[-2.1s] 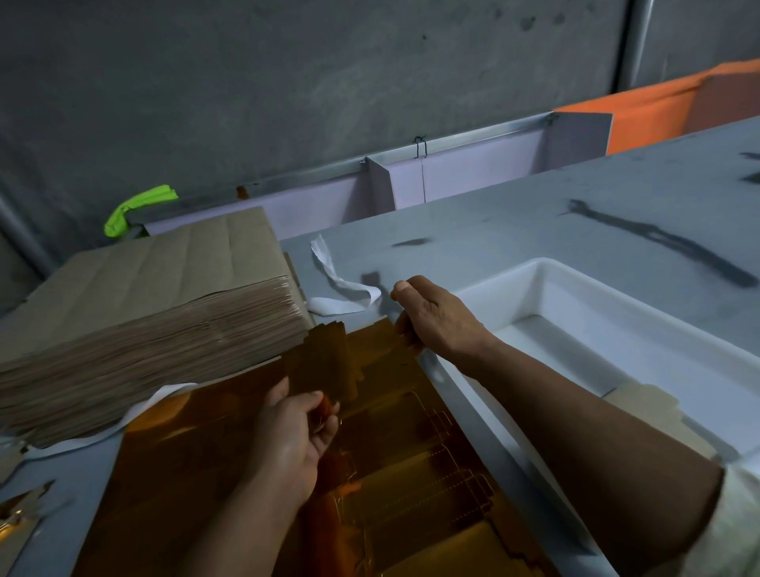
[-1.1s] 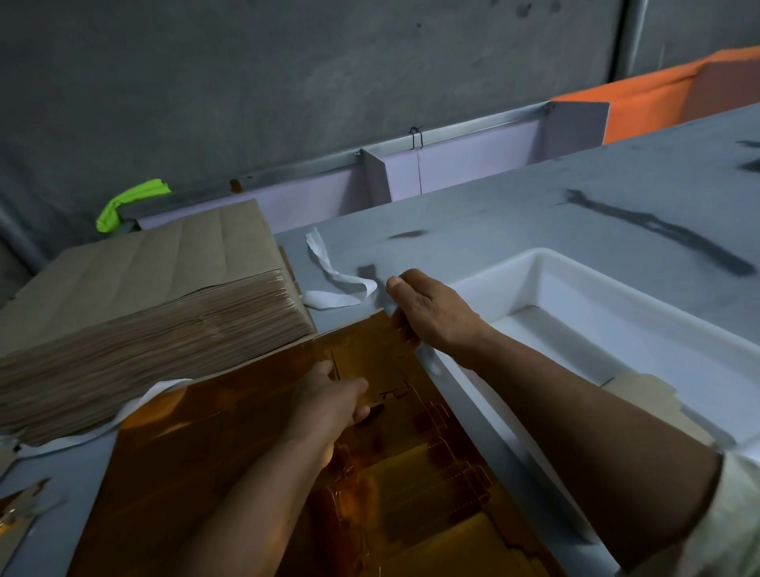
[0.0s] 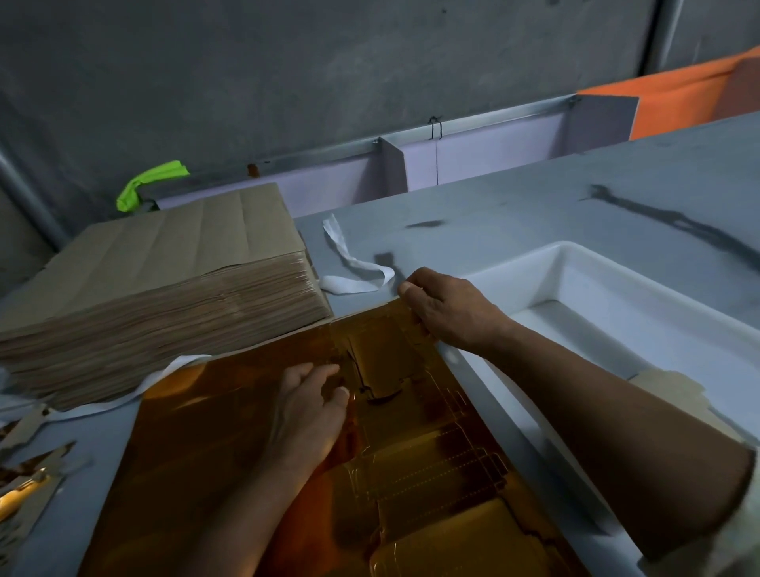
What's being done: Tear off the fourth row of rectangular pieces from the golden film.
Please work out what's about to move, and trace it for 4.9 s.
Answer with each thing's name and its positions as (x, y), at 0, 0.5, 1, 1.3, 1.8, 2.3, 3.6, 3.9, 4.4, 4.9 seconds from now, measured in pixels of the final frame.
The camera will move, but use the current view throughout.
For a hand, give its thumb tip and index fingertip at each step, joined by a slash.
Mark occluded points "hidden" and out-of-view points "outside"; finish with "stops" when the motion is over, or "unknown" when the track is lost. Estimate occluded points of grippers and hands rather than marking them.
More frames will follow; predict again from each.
die-cut golden film sheet: (255, 440) (255, 440) (255, 440) (255, 440) (255, 440) (250, 443) (257, 523) (272, 504) (274, 477) (295, 454)
left hand: (344, 380)/(337, 354) (414, 479)/(424, 450) (345, 478)/(381, 492) (353, 483)/(377, 503) (354, 479)/(388, 492) (361, 478)/(371, 503) (319, 428)/(326, 452) (306, 398)/(317, 419) (310, 343)/(319, 358) (318, 317)/(324, 328)
right hand: (399, 278)/(403, 296) (397, 283)/(400, 298) (396, 285)/(399, 299) (396, 285)/(399, 299) (395, 286)/(397, 296) (396, 286)/(398, 296) (393, 291)/(397, 299) (377, 307)/(389, 323) (350, 391)/(370, 412) (367, 409)/(379, 420)

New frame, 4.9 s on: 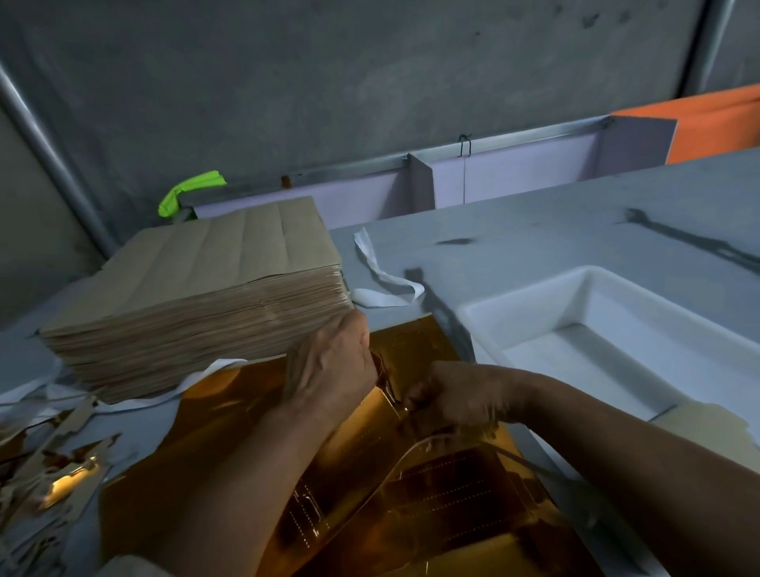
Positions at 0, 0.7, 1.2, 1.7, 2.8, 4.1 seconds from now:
die-cut golden film sheet: (321, 464) (311, 473) (233, 480) (235, 487) (237, 485) (241, 478)
left hand: (357, 331)/(364, 342) (280, 412)/(290, 395) (301, 433)/(309, 418) (303, 437)/(314, 420) (313, 430)/(323, 424) (319, 438)/(329, 440)
right hand: (402, 424)/(416, 436) (404, 409)/(416, 425) (404, 408)/(415, 423) (407, 397)/(417, 412) (406, 374)/(395, 382) (413, 358)/(397, 364)

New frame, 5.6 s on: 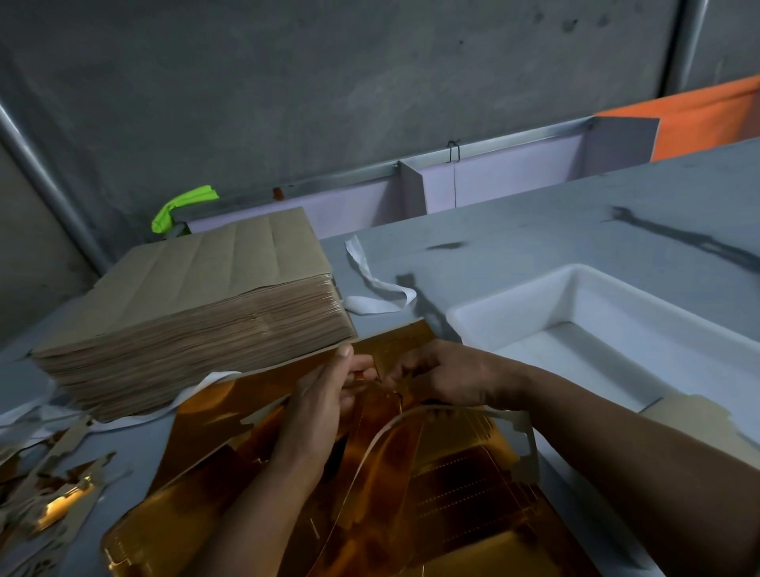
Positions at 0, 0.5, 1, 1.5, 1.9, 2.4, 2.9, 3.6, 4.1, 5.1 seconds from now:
rectangular golden film piece: (382, 446) (384, 448) (387, 456) (385, 442) (396, 373) (398, 328) (399, 315) (411, 318) (378, 307) (388, 303)
left hand: (343, 345)/(377, 354) (370, 382)/(387, 360) (372, 385)/(389, 368) (345, 375)/(360, 364) (323, 401)/(335, 387) (351, 398)/(362, 402) (346, 345)/(352, 336) (382, 327)/(387, 321) (346, 320)/(352, 311) (369, 333)/(373, 321)
right hand: (403, 386)/(383, 393) (404, 398)/(393, 400) (407, 411)/(398, 417) (405, 398)/(402, 407) (430, 315)/(421, 322) (458, 294)/(446, 299) (458, 296)/(448, 288) (464, 284)/(449, 279) (446, 288)/(451, 272) (445, 296)/(451, 277)

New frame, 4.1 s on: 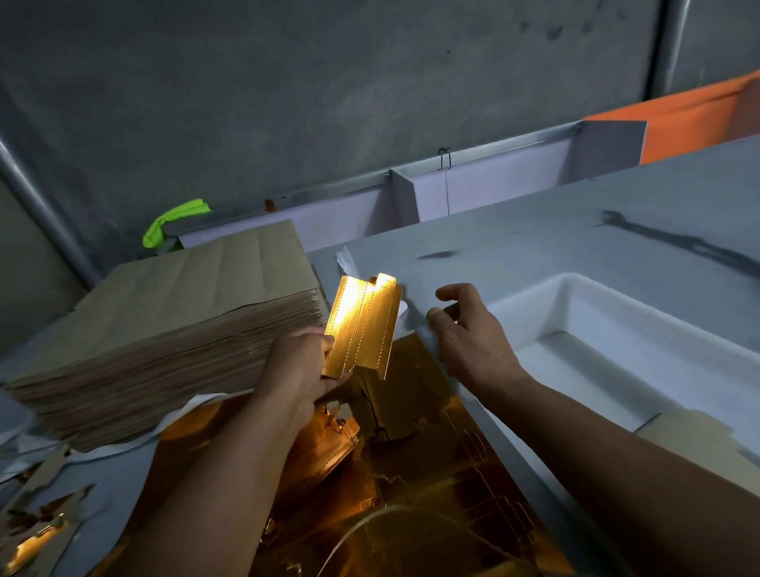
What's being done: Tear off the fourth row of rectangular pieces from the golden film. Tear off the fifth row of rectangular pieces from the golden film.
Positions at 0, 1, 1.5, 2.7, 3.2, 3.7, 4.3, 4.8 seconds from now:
die-cut golden film sheet: (297, 482) (297, 482) (297, 482) (297, 482) (236, 551) (224, 525) (214, 500) (232, 493)
rectangular golden film piece: (362, 326) (373, 321) (400, 364) (380, 395) (380, 395) (380, 395) (380, 395) hidden
left hand: (330, 340)/(336, 331) (355, 352)/(358, 339) (382, 383)/(367, 341) (294, 382)/(318, 374) (280, 454)/(291, 438) (270, 414)/(275, 425) (245, 375)/(252, 389) (268, 363)/(279, 375)
right hand: (432, 304)/(438, 286) (432, 311)/(439, 291) (430, 317)/(435, 294) (364, 402)/(372, 406) (372, 418)/(388, 429) (374, 424)/(381, 430) (375, 428)/(382, 435) (361, 407)/(360, 392)

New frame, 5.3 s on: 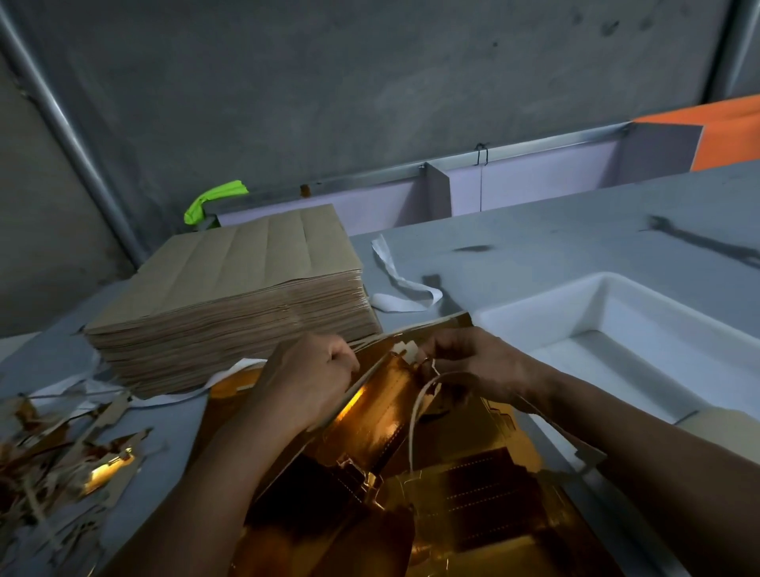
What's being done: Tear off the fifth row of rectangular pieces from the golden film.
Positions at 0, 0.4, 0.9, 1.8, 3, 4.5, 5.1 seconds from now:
die-cut golden film sheet: (327, 464) (337, 469) (350, 471) (332, 448) (342, 434) (362, 450) (360, 451)
rectangular golden film piece: hidden hidden hidden (411, 483) (407, 462) (418, 477) (409, 464)
left hand: (348, 350)/(362, 366) (383, 365)/(387, 377) (389, 370)/(394, 389) (257, 431)/(239, 445) (328, 416)/(310, 385) (341, 426)/(328, 407) (343, 428)/(330, 409)
right hand: (422, 364)/(415, 368) (429, 366)/(424, 355) (424, 356)/(423, 382) (437, 416)/(451, 427) (430, 416)/(446, 433) (451, 451)/(423, 440) (444, 420)/(423, 418)

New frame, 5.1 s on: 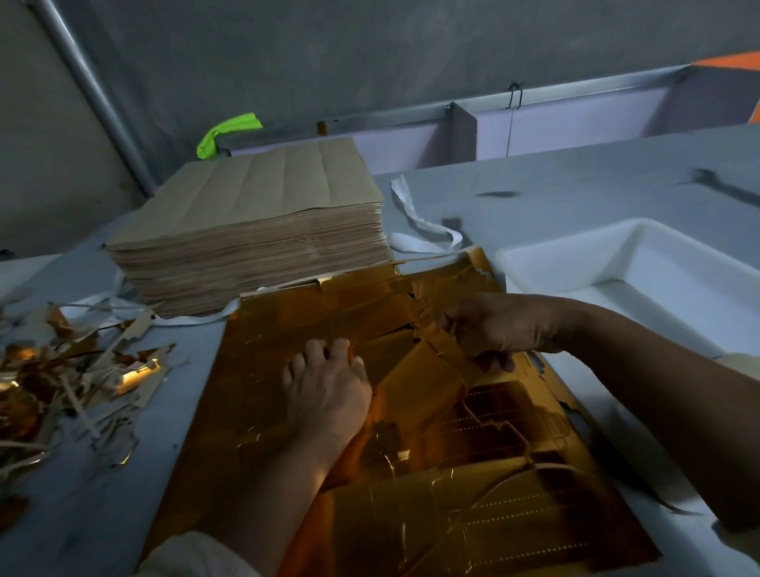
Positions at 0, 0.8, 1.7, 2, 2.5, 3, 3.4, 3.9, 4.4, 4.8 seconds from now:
die-cut golden film sheet: (374, 375) (309, 351) (315, 355) (301, 360) stops
rectangular golden film piece: (422, 387) (455, 338) (457, 327) (460, 288) (453, 281) (446, 289) (464, 291) (454, 298) (440, 297) (440, 297)
left hand: (358, 353)/(345, 336) (359, 352)/(348, 337) (411, 297)/(430, 284) (374, 336)/(387, 331) (406, 307)/(395, 264) (413, 303)/(401, 285) (443, 309)/(454, 295) (417, 300)/(415, 277) (426, 342)/(390, 315) (450, 356)/(434, 325)
right hand: (459, 349)/(439, 347) (472, 285)/(458, 294) (473, 270)/(458, 280) (509, 243)/(484, 245) (503, 251)/(485, 230) (497, 239)/(506, 214) (493, 241)/(500, 217) (483, 250)/(486, 227) (450, 321)/(434, 301) (448, 326)/(436, 309)

